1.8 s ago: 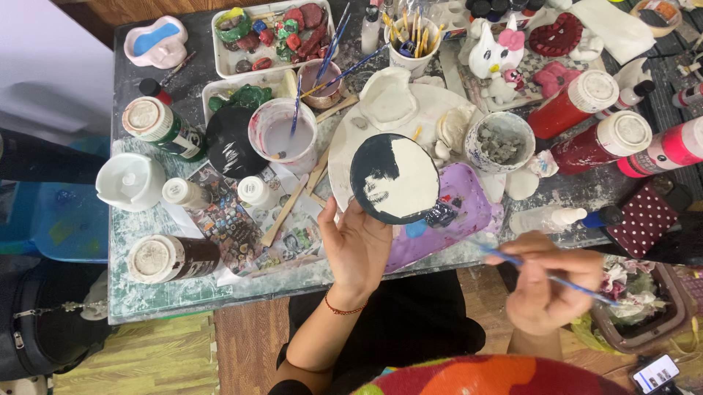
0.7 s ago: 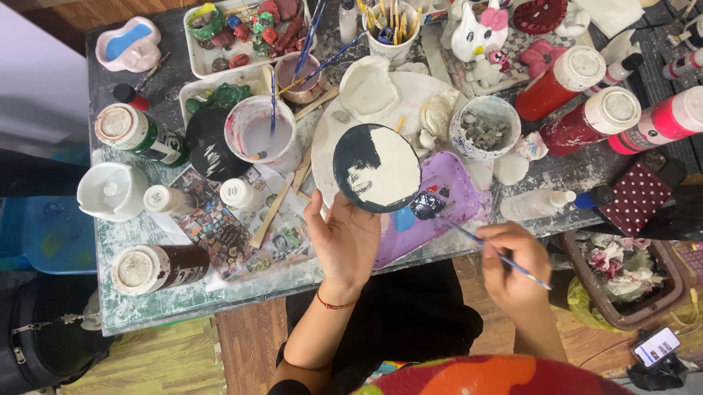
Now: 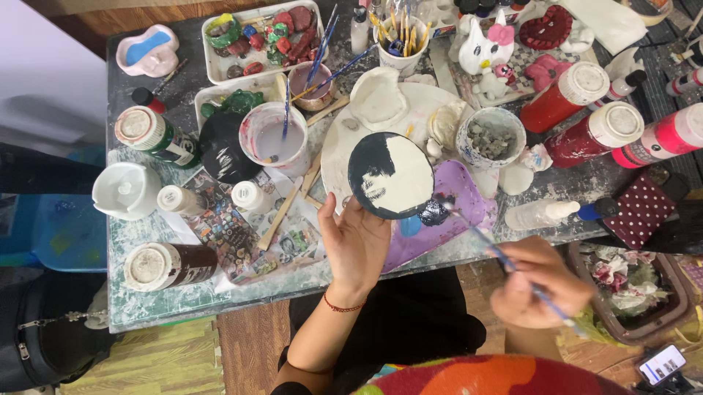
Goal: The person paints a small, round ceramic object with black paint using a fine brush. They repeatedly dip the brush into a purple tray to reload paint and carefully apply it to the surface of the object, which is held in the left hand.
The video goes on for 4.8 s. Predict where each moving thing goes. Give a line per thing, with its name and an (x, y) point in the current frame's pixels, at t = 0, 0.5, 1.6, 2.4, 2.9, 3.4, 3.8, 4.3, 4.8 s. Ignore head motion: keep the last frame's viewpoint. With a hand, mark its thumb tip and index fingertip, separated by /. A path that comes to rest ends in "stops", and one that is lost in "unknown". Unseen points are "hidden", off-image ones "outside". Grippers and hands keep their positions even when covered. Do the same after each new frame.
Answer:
blue fine paintbrush: (514, 269) (485, 287) (518, 289) (507, 269) (517, 251) (526, 256) (509, 284) (521, 281) (492, 253)
left hand: (327, 197)/(377, 180) (320, 198)/(373, 182) (317, 199)/(368, 178) (326, 195)/(378, 175) (329, 195)/(383, 180) (320, 200)/(375, 179) (319, 202)/(372, 182) (316, 201)/(368, 179) (315, 199)/(364, 173)
right hand: (514, 275)/(528, 263) (487, 288)/(496, 285) (500, 276)/(502, 266) (529, 273)/(542, 261) (533, 250)/(538, 246) (548, 264)/(562, 253) (504, 285)/(514, 272) (528, 279)/(538, 269) (485, 239)/(498, 242)

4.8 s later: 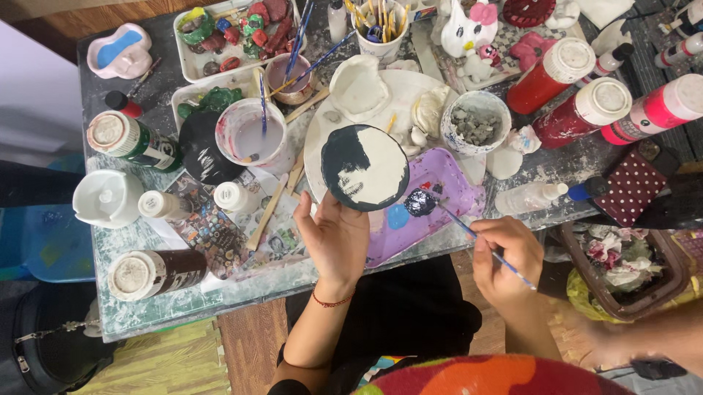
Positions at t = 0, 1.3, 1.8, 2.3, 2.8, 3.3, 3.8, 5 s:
round black-and-white ceramic dish: (365, 168) (374, 167) (384, 173) (384, 174) (386, 173) (387, 173) (386, 170) (373, 168)
blue fine paintbrush: (483, 244) (478, 237) (516, 237) (498, 248) (506, 273) (502, 273) (500, 275) (473, 226)
left hand: (302, 197)/(350, 169) (309, 192)/(360, 169) (317, 190)/(369, 173) (314, 190)/(368, 172) (317, 189)/(371, 173) (316, 188)/(372, 172) (316, 186)/(371, 171) (306, 189)/(358, 167)
right hand: (476, 230)/(488, 233) (472, 227)/(478, 228) (530, 247)/(552, 238) (497, 251)/(508, 247) (502, 265)/(504, 267) (494, 259)/(503, 257) (503, 269)/(514, 264) (470, 223)/(481, 223)

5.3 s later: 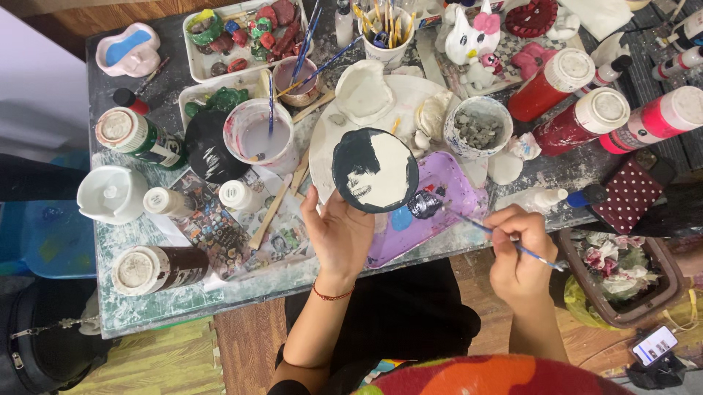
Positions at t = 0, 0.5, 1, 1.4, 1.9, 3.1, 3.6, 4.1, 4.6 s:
blue fine paintbrush: (497, 235) (509, 230) (500, 233) (478, 248) (472, 245) (486, 237) (489, 240) (476, 243) (482, 246)
right hand: (502, 229)/(505, 228) (528, 223)/(529, 221) (530, 223)/(526, 231) (474, 239)/(479, 240) (466, 239)/(471, 238) (494, 231)/(495, 234) (496, 236)/(498, 239) (477, 239)/(481, 237) (481, 239)/(485, 237)

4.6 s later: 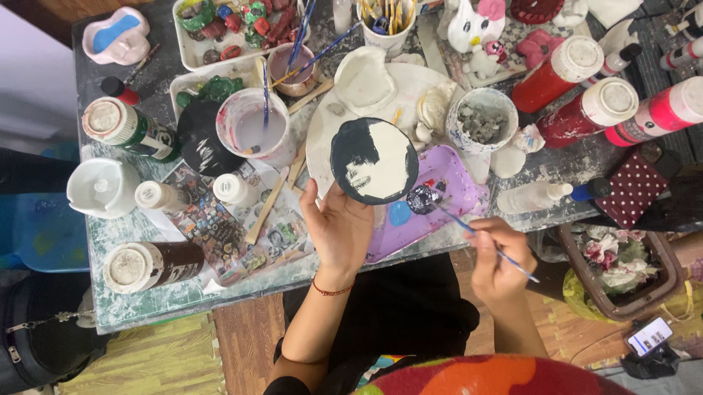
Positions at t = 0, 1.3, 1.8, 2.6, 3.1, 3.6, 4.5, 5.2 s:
round black-and-white ceramic dish: (373, 161) (396, 168) (394, 171) stops
blue fine paintbrush: (483, 240) (479, 244) (493, 207) (535, 213) (528, 213) (519, 218) (507, 243) (498, 248)
left hand: (308, 183)/(359, 162) (324, 187)/(376, 171) (324, 188)/(374, 168) (321, 185)/(374, 169) (317, 185)/(373, 167) (315, 185)/(372, 165) stops
right hand: (483, 233)/(487, 231) (498, 249)/(505, 232) (504, 221)/(524, 201) (557, 210)/(573, 209) (553, 218)/(563, 208) (549, 233)/(564, 220) (504, 243)/(517, 232) (500, 245)/(505, 248)

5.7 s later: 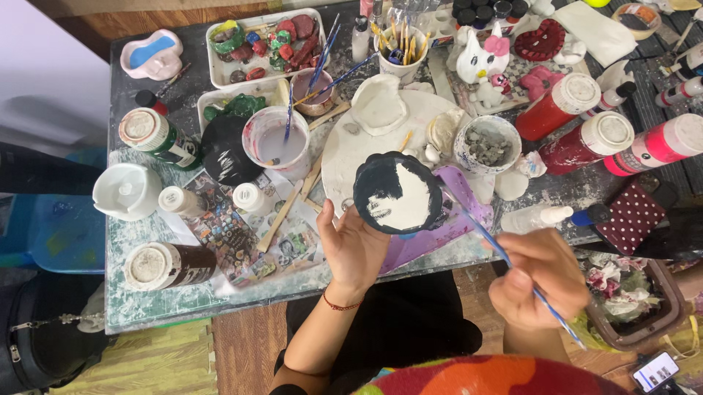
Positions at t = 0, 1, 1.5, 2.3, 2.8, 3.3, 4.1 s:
blue fine paintbrush: (510, 263) (531, 198) (528, 278) (489, 244) (526, 268) (477, 259) (516, 258)
left hand: (324, 202)/(377, 188) (326, 198)/(387, 178) (322, 204)/(380, 186) (326, 208)/(380, 190) (319, 203)/(372, 180) (320, 202)/(373, 182) (329, 201)/(378, 187)
right hand: (514, 267)/(518, 269) (573, 188)/(559, 203) (530, 274)/(531, 270) (494, 246)/(504, 242) (516, 259)/(513, 247) (471, 255)/(479, 255) (527, 258)/(525, 250)

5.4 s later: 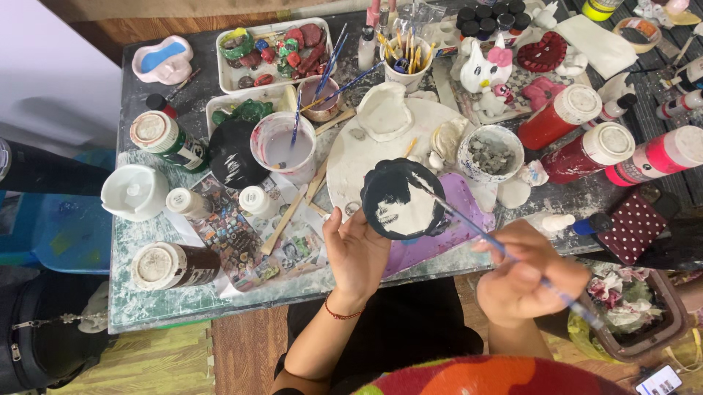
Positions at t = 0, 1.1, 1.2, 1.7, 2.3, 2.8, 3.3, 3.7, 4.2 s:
round black-and-white ceramic dish: (403, 199) (405, 196) (406, 196) (417, 201) (424, 205) (423, 210) (419, 214) (415, 213) (401, 209)
blue fine paintbrush: (505, 251) (520, 205) (531, 203) (498, 214) (511, 231) (516, 236) (516, 251) (585, 261) (524, 241)
left hand: (332, 211)/(382, 198) (331, 209)/(385, 195) (333, 211)/(387, 195) (357, 223)/(399, 202) (368, 230)/(408, 205) (379, 233)/(411, 207) (415, 240)/(415, 217) (411, 235)/(415, 215) (400, 232)/(400, 210)
right hand: (524, 268)/(532, 252) (546, 200)/(539, 201) (561, 207)/(550, 203) (398, 260)/(472, 227) (399, 239)/(481, 235) (401, 241)/(483, 240) (405, 241)/(475, 256) (446, 253)/(531, 262) (553, 261)/(517, 237)

